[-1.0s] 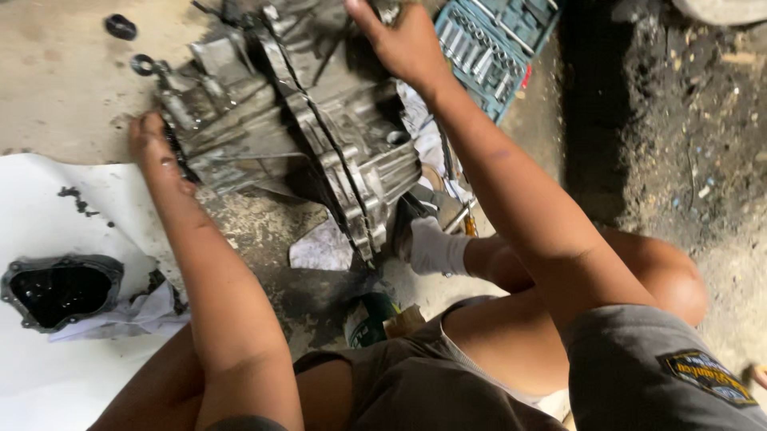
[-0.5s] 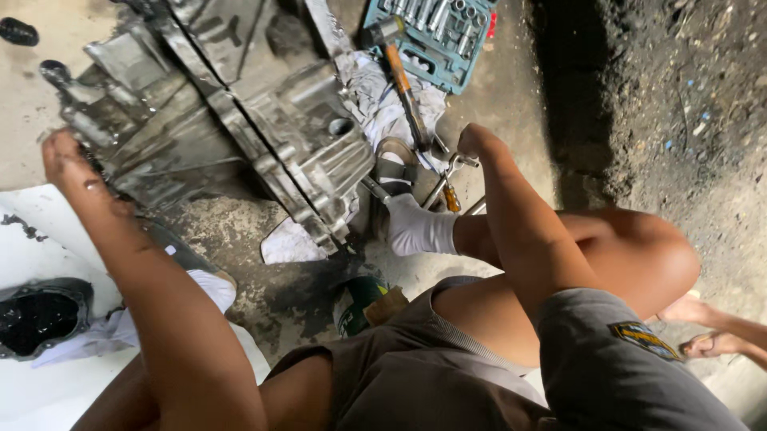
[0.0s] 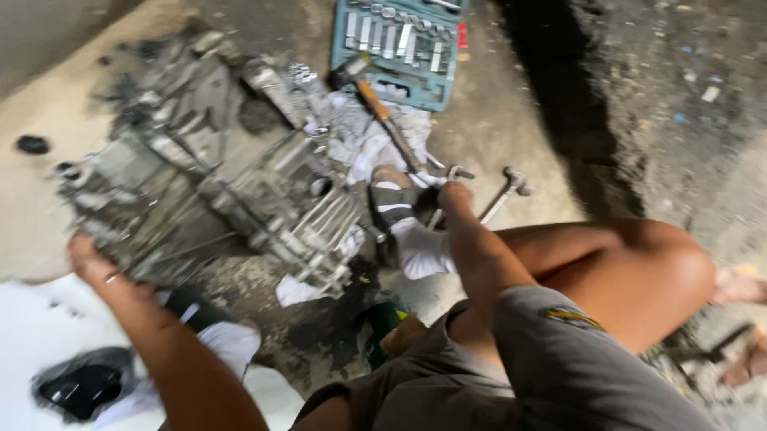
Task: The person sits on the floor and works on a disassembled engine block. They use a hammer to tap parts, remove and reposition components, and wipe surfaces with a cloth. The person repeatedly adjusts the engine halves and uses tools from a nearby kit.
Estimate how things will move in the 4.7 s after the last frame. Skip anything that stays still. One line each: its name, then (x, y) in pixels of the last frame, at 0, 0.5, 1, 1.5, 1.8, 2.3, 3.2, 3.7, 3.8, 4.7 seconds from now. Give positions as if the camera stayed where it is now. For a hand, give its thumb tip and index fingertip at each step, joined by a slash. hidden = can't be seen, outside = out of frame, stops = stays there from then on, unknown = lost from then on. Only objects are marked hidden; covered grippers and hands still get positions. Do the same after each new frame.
grey metal engine block casing: (216, 168) (232, 167) (236, 168) (235, 158) (235, 156) (233, 156) (230, 167) (217, 170) (217, 164) (255, 168)
screwdriver with amber handle: (431, 219) (398, 246) (346, 289) (333, 277) (332, 273) (336, 266) (341, 276) (372, 218) (378, 208) (416, 138)
left hand: (69, 215)/(79, 205) (83, 209)/(76, 202) (78, 205)/(81, 192) (92, 197)/(89, 190) (80, 195)/(75, 190) (76, 198)/(73, 191) (80, 204)/(89, 198) (65, 203)/(77, 189) (67, 204)/(74, 190) (110, 211)/(111, 204)
right hand: (440, 189)/(444, 187) (396, 230)/(401, 191) (365, 286)/(358, 259) (352, 269)/(356, 258) (360, 259)/(370, 246) (367, 264)/(359, 246) (357, 277)/(359, 254) (390, 139)/(406, 135) (393, 136)/(409, 131) (334, 116)/(335, 120)

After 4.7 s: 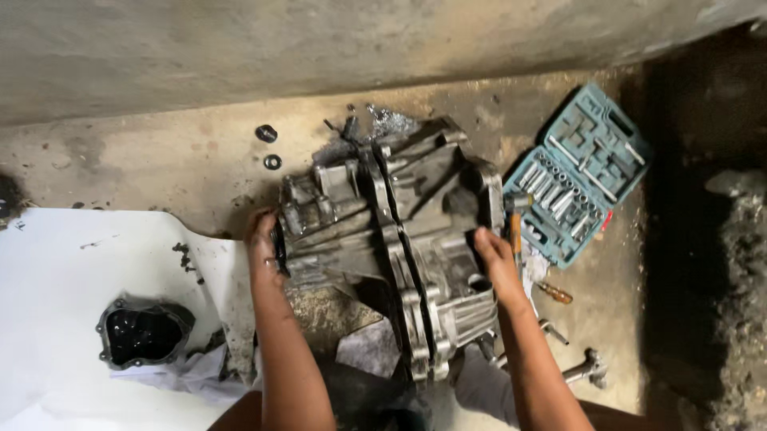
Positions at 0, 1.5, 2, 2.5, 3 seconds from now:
grey metal engine block casing: (393, 239) (395, 251) (399, 246) (402, 247) (411, 245)
left hand: (271, 211)/(271, 204) (284, 247)/(295, 246) (288, 229)/(305, 228) (289, 237)/(309, 230) (303, 251)/(311, 231)
right hand: (479, 236)/(472, 236) (449, 171)/(452, 190) (512, 238)/(506, 240) (523, 225)/(516, 231) (525, 203)/(519, 220)

